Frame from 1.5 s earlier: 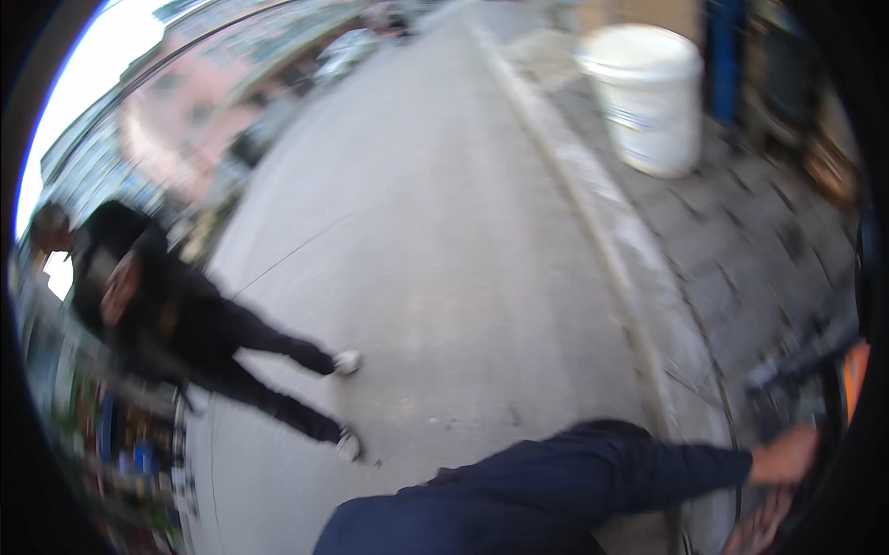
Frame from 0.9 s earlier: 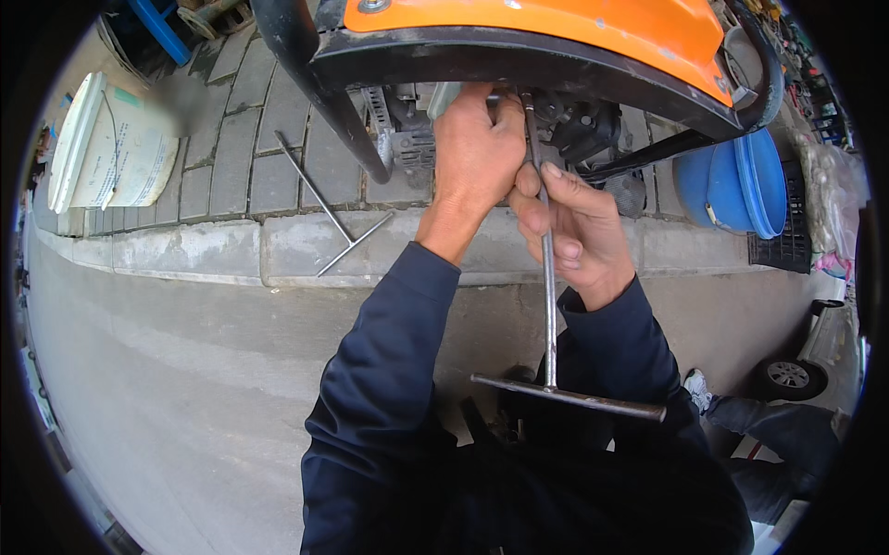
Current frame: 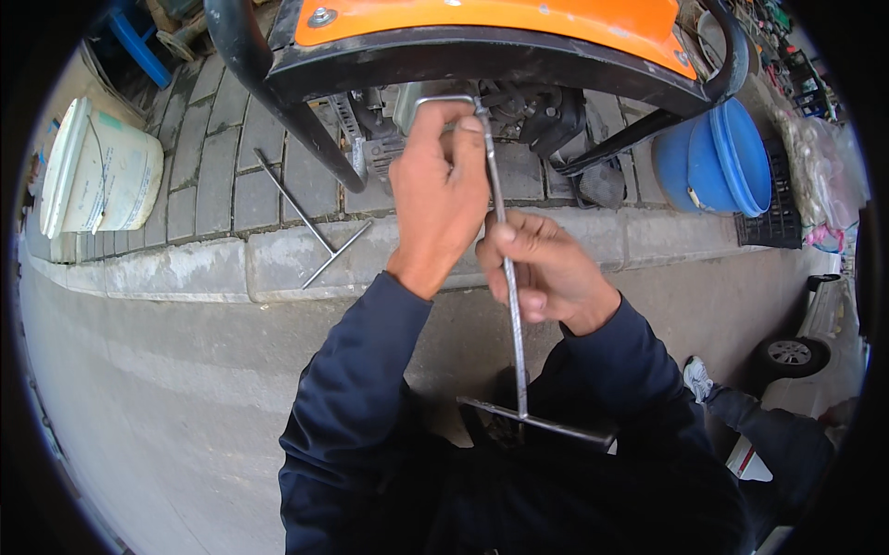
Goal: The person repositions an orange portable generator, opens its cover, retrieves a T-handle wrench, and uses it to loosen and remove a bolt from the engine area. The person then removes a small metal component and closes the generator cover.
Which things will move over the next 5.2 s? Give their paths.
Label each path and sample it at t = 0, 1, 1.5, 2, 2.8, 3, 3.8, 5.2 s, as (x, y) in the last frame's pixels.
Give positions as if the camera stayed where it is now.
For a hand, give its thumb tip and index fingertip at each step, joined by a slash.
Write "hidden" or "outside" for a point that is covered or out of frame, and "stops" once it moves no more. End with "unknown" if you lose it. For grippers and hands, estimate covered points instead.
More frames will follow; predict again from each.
T-handle socket wrench: (508, 271) (606, 262) (627, 227) stops
silver metal valve cover: (428, 103) (428, 103) (428, 103) (428, 103) (437, 111) (437, 110) (438, 119) (461, 140)
small metal bolt: (478, 107) (506, 229) hidden hidden hidden hidden hidden hidden
left hand: (469, 122)/(468, 121) (506, 213)/(506, 217) (540, 231)/(547, 220) (541, 226)/(546, 213) (432, 89)/(433, 96) (435, 90)/(434, 100) (445, 113)/(443, 121) (452, 147)/(454, 149)
right hand: (503, 221)/(498, 253) (603, 271)/(604, 259) (627, 240)/(623, 225) (549, 186)/(544, 176) (507, 109)/(533, 103) (509, 107)/(532, 104) (508, 110)/(526, 101) (512, 122)/(528, 110)

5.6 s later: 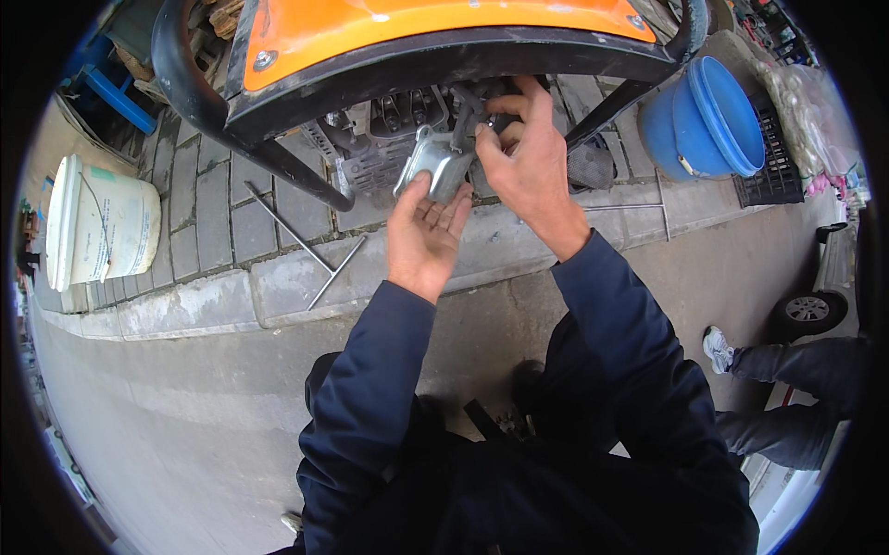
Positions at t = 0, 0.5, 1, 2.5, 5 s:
silver metal valve cover: (435, 166) (454, 187) (453, 246) (641, 183) (641, 183)
left hand: (421, 175)/(437, 176) (432, 192)/(473, 198) (434, 256)/(461, 252) (600, 266)/(600, 250) unknown
right hand: (487, 129)/(515, 81) (485, 137)/(497, 94) (522, 175)/(523, 161) (660, 218)/(660, 213) (663, 108)/(651, 126)

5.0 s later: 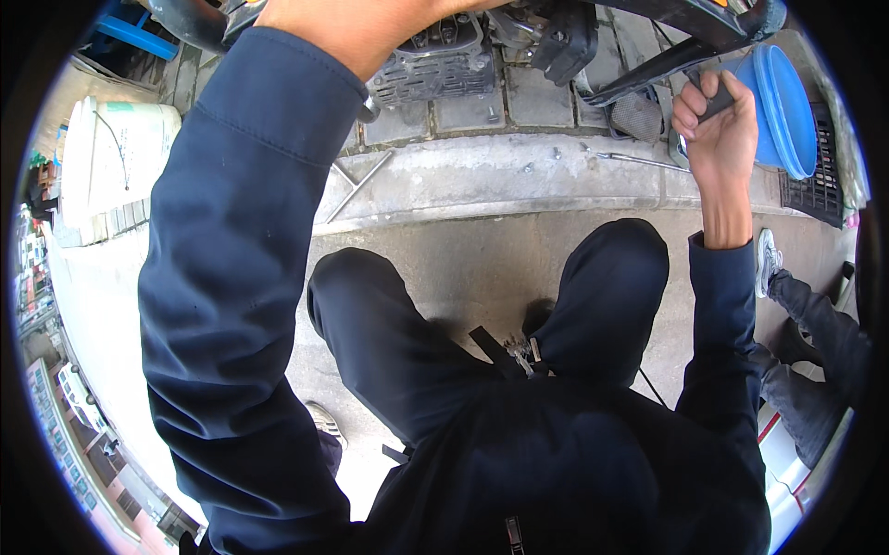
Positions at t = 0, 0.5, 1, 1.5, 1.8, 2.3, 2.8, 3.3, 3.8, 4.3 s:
black recoil starter handle: (714, 97) (718, 119) (706, 70) outside outside outside outside hidden hidden hidden
right hand: (725, 77)/(710, 91) (735, 103)/(716, 119) (713, 37)/(695, 40) outside unknown

